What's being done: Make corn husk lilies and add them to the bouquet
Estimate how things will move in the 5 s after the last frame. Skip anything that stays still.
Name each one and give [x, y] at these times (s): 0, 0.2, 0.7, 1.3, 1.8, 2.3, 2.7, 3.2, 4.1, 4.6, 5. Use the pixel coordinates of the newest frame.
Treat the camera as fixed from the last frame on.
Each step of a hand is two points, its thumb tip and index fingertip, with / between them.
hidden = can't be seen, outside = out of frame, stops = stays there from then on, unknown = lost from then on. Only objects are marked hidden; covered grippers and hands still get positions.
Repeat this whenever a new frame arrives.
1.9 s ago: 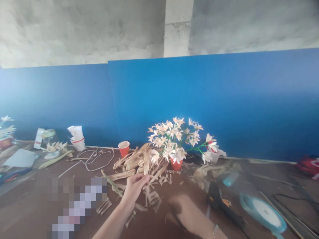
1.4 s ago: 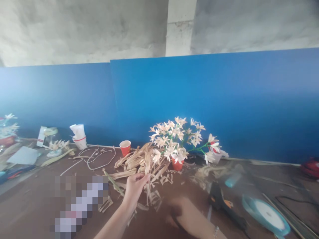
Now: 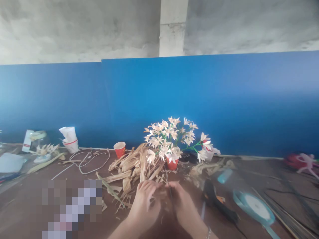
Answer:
black-handled scissors: [170, 192] [173, 191] [175, 190] [174, 189] [166, 199] [166, 200] [165, 204] [163, 209] [170, 191] [169, 191] [162, 205]
small corn husk piece: [160, 186] [161, 187] [161, 192] [158, 181] [154, 182] [154, 182] [154, 185] [149, 181] [162, 192] [158, 188] [152, 184]
left hand: [156, 198]/[165, 187] [158, 190]/[164, 190] [163, 195]/[159, 205] [158, 185]/[155, 194] [155, 186]/[153, 191] [153, 185]/[152, 188] [150, 186]/[153, 180] [149, 180]/[149, 185] [164, 191]/[157, 200] [158, 185]/[154, 192] [153, 182]/[153, 188]
right hand: [167, 197]/[165, 192] [168, 191]/[168, 189] [167, 192]/[170, 188] [167, 191]/[168, 187] [164, 207]/[161, 207] [164, 206]/[162, 207] [168, 208]/[161, 213] [166, 214]/[159, 216] [164, 189]/[165, 192] [163, 194]/[162, 194] [151, 207]/[151, 208]

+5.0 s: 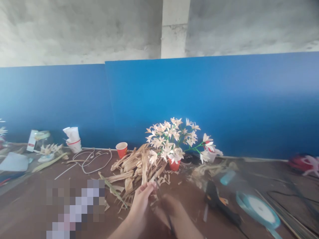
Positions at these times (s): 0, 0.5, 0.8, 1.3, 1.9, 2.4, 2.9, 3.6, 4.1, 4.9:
black-handled scissors: [164, 206] [165, 207] [166, 206] [168, 204] [169, 205] [169, 205] [169, 204] [171, 195] [174, 191] [168, 206]
small corn husk piece: [154, 185] [154, 185] [155, 184] [153, 182] [153, 182] [154, 185] [154, 187] [163, 197] [166, 196] [157, 187]
left hand: [156, 182]/[155, 189] [156, 183]/[155, 187] [155, 182]/[154, 187] [155, 181]/[154, 188] [156, 183]/[153, 190] [157, 187]/[153, 192] [157, 190]/[152, 193] [164, 205]/[160, 207] [168, 202]/[165, 201] [158, 189]/[155, 191]
right hand: [153, 207]/[153, 208] [157, 205]/[158, 210] [158, 205]/[158, 208] [158, 205]/[159, 208] [159, 209]/[161, 211] [159, 209]/[161, 211] [161, 211]/[162, 213] [165, 197]/[165, 194] [167, 198]/[167, 193] [160, 213]/[159, 210]

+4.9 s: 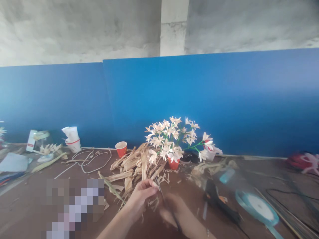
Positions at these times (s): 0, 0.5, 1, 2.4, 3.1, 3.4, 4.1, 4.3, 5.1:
black-handled scissors: [167, 204] [167, 204] [167, 205] [176, 186] [172, 192] [173, 190] stops
long pale corn husk strip: hidden hidden hidden hidden hidden hidden [138, 180] [139, 178] [157, 186]
left hand: [158, 188]/[155, 190] [159, 190]/[156, 189] [160, 190]/[155, 188] [163, 201]/[169, 204] [146, 186]/[149, 186] [145, 186]/[147, 189] [141, 178]/[140, 179] [140, 178]/[140, 180] [163, 192]/[160, 190]
right hand: [159, 212]/[159, 209] [158, 210]/[158, 208] [156, 210]/[156, 207] [175, 191]/[174, 193] [179, 200]/[172, 194] [178, 198]/[172, 192] [178, 197]/[171, 190] [177, 197]/[171, 191] [164, 192]/[168, 189]

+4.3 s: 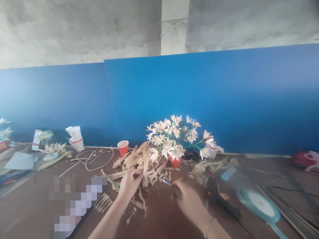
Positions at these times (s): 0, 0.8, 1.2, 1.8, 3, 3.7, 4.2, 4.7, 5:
black-handled scissors: [173, 187] [175, 187] [175, 187] [167, 199] [171, 190] [176, 183] [168, 196] [164, 202] [164, 201]
long pale corn husk strip: [141, 176] [158, 184] [151, 188] [149, 181] [154, 184] [157, 179] [152, 176] stops
left hand: [142, 176]/[142, 178] [165, 189]/[161, 187] [168, 194]/[163, 199] [156, 179]/[155, 180] [163, 187]/[158, 189] [164, 187]/[161, 189] [153, 175]/[151, 181] stops
right hand: [179, 194]/[172, 189] [166, 189]/[169, 187] [168, 187]/[169, 186] [158, 203]/[159, 203] [164, 189]/[165, 188] [170, 186]/[171, 185] [160, 199]/[161, 198] [155, 203]/[156, 205] [156, 202]/[157, 206]

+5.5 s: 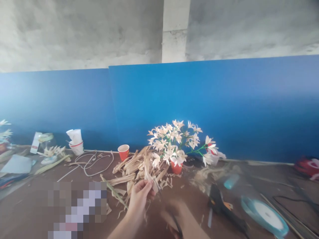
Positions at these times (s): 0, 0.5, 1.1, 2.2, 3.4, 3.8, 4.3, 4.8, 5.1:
right hand: [161, 211]/[162, 216] [163, 214]/[164, 218] [166, 214]/[168, 217] [166, 219]/[168, 223] [165, 216]/[169, 222] [164, 218]/[165, 219] [162, 217]/[165, 217] stops

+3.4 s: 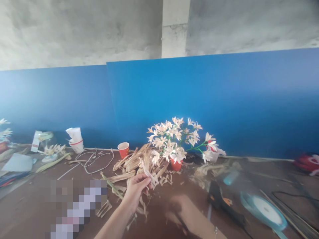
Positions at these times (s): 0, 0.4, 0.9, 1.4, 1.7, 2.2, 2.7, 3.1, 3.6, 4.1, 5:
right hand: [165, 212]/[169, 217] [164, 214]/[165, 214] [162, 213]/[165, 213] [160, 213]/[163, 213] [160, 213]/[163, 212] [162, 216]/[165, 214] [166, 216]/[168, 218] [164, 213]/[166, 214] [163, 212]/[165, 213] [163, 210]/[164, 213] [164, 216]/[167, 217]

